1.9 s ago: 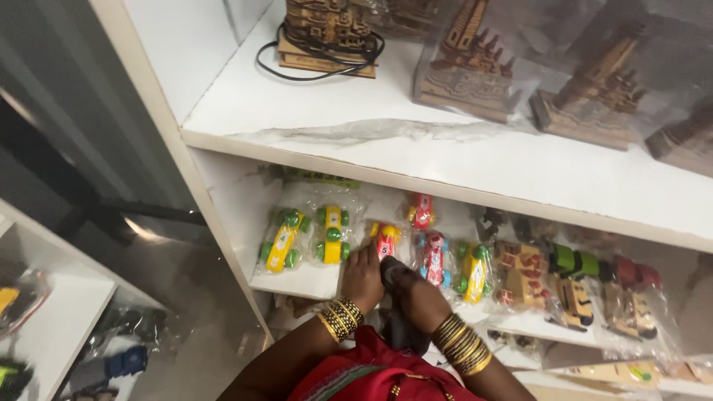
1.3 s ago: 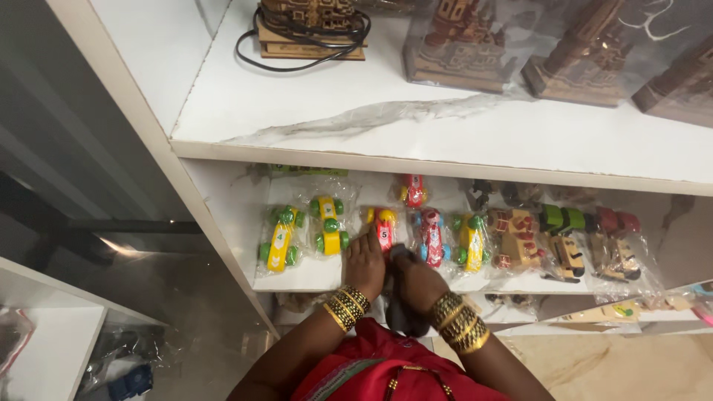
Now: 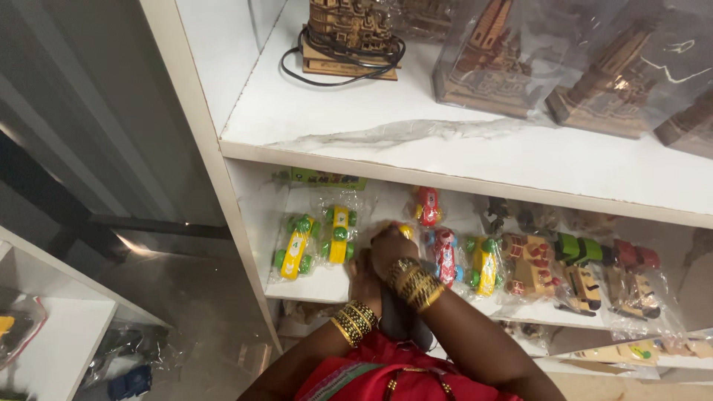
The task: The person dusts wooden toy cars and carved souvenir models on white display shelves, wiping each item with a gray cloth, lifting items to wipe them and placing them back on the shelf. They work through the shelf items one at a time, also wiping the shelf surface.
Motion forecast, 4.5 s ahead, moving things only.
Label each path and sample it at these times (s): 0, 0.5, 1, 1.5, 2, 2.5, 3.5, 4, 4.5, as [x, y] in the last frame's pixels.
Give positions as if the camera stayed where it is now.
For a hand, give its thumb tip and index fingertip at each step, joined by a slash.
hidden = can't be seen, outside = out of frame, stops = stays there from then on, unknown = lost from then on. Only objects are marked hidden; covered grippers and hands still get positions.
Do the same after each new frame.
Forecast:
dark gray cloth: [401, 317] [412, 296] [404, 316] [454, 305] [452, 335] [437, 312] [446, 320] [497, 323] [479, 324]
left hand: [389, 269]/[381, 240] [388, 264]/[384, 250] [389, 268]/[383, 248] [442, 280]/[440, 228] [438, 267]/[436, 229] [446, 279]/[430, 239] [436, 270]/[428, 244] [484, 300]/[486, 246] [477, 282]/[508, 229]
right hand: [375, 249]/[382, 243] [409, 230]/[413, 216] [404, 299]/[405, 278] [459, 241]/[468, 224] [445, 288]/[443, 271] [428, 257]/[431, 247] [449, 286]/[454, 276] [515, 275]/[524, 260] [485, 279]/[496, 260]

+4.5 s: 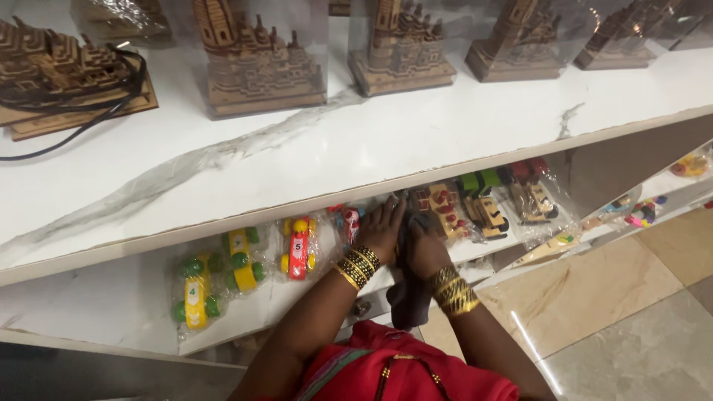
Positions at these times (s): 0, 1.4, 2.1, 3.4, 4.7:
dark gray cloth: [409, 284] [402, 280] [412, 293] [320, 286] [308, 296]
yellow toy race car with green wheels: [242, 260] [242, 260] [242, 260] [244, 257] [245, 278]
left hand: [397, 245]/[405, 186] [389, 236]/[384, 192] [362, 261]/[338, 211] [272, 273]/[235, 254] [269, 296]/[246, 283]
right hand: [402, 240]/[408, 217] [395, 232]/[412, 216] [417, 257]/[423, 237] [289, 248]/[293, 227] [243, 245]/[247, 238]

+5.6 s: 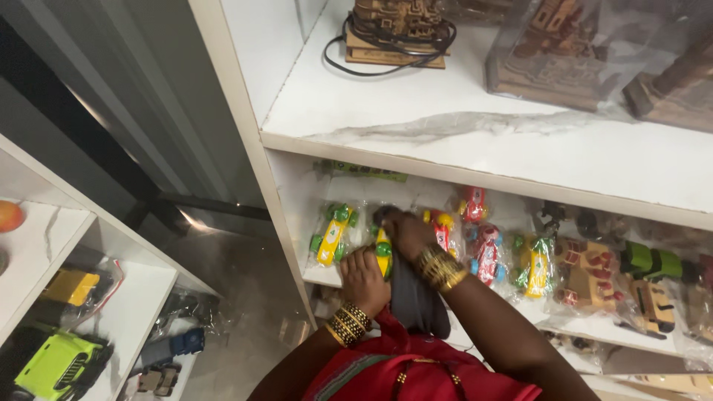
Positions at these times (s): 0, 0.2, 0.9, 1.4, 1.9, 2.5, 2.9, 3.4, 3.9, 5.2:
dark gray cloth: [416, 292] [414, 296] [409, 309] [410, 293] [407, 291] [352, 290] [356, 296] [360, 300] [367, 288] [437, 306]
left hand: [381, 271]/[373, 247] [380, 266]/[372, 247] [377, 257]/[373, 240] [355, 267]/[335, 234] [358, 257]/[327, 230] [328, 248]/[310, 226] [330, 247]/[310, 225] [334, 249]/[310, 228] [331, 253]/[317, 227] [432, 271]/[432, 235]
right hand: [383, 222]/[386, 219] [385, 228]/[389, 226] [398, 267]/[403, 263] [401, 264]/[407, 248] [388, 243]/[393, 225] [336, 259]/[333, 241] [330, 257]/[330, 242] [328, 259]/[332, 249] [347, 235]/[358, 226] [439, 265]/[446, 249]

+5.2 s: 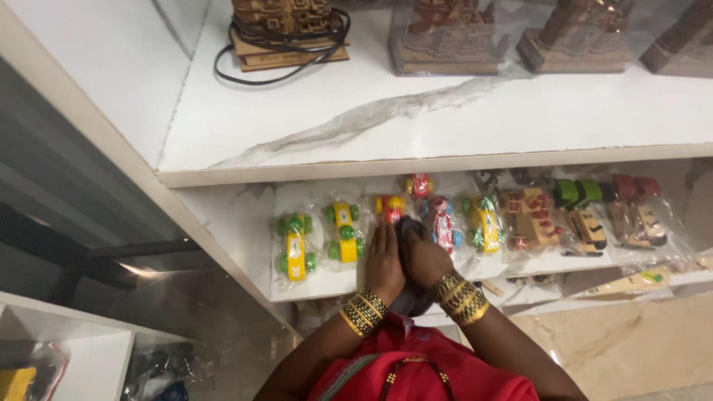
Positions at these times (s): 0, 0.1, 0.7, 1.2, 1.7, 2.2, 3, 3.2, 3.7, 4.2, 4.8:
dark gray cloth: [410, 284] [412, 288] [447, 275] [452, 284] [458, 295] [490, 279] [585, 306] [597, 314] [549, 313] [583, 319] [641, 311]
wooden toy tractor with green fenders: [583, 214] [583, 214] [583, 214] [583, 214] [583, 214] [583, 214] [583, 214] [583, 214] [583, 214] [582, 199] [589, 228]
left hand: [397, 252]/[388, 219] [399, 253]/[388, 222] [434, 241]/[433, 201] [433, 237]/[432, 207] [453, 256]/[431, 209] [479, 270]/[481, 215] [478, 255]/[482, 227] [509, 272]/[504, 243] [560, 280]/[554, 240] [641, 235]/[630, 194] [624, 257]/[601, 220]
right hand: [402, 245]/[405, 228] [408, 263]/[410, 247] [444, 222]/[447, 206] [452, 245]/[450, 231] [471, 282]/[468, 271] [481, 238]/[485, 217] [568, 292]/[561, 274] [553, 290]/[548, 274] [574, 290]/[567, 271] [580, 292]/[577, 273] [659, 274]/[657, 260]

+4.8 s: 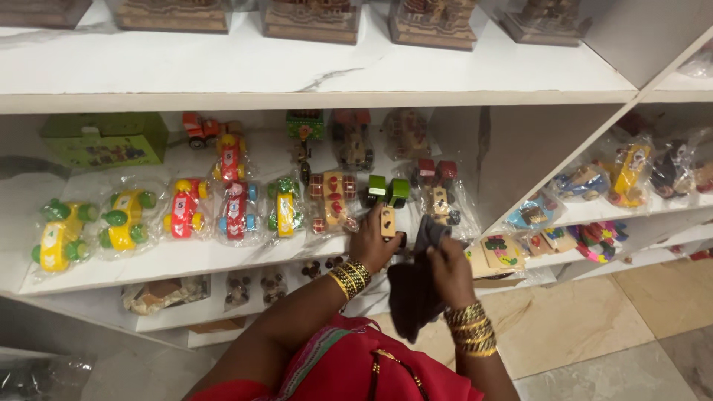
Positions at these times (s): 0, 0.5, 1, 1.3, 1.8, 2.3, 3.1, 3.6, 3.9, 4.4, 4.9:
dark gray cloth: [416, 284] [388, 255] [400, 263] [397, 247] [400, 252] stops
left hand: [404, 233]/[383, 198] [386, 236]/[373, 193] [394, 233]/[375, 194] stops
right hand: [430, 248]/[432, 235] [398, 230]/[393, 219] [408, 222]/[401, 207] [400, 194]/[395, 177] [394, 191]/[392, 177] [388, 202]/[391, 187] [383, 193]/[379, 179] [380, 186]/[377, 175] [378, 199]/[375, 181] [398, 190]/[401, 177] [396, 202]/[404, 180]

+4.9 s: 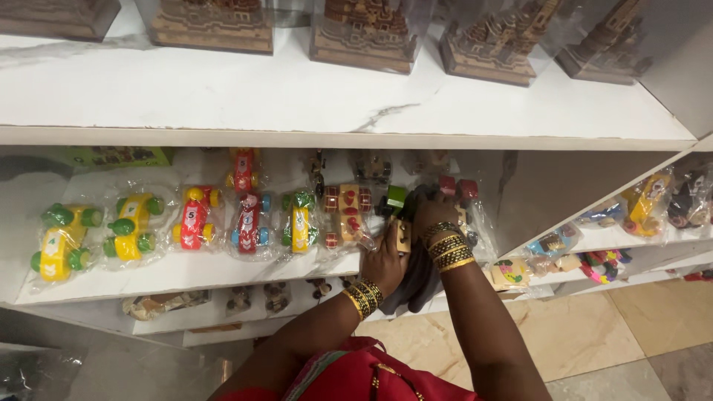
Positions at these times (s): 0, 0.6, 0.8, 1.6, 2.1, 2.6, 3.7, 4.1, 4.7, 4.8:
dark gray cloth: [416, 273] [401, 298] [401, 307] [400, 294] [375, 320] [396, 316] [393, 307] [367, 304] [397, 299] [392, 300]
left hand: [411, 251]/[393, 215] [400, 244]/[395, 210] [402, 251]/[395, 213] [401, 245]/[393, 209] [410, 246]/[397, 207] [414, 253]/[395, 214] [413, 252]/[423, 230] stops
right hand: [413, 220]/[422, 197] [412, 269]/[407, 250] [413, 251]/[408, 230] [415, 275]/[410, 255] [389, 252]/[395, 240] [416, 280]/[420, 263] [393, 292]/[401, 263] [397, 277]/[402, 254] stops

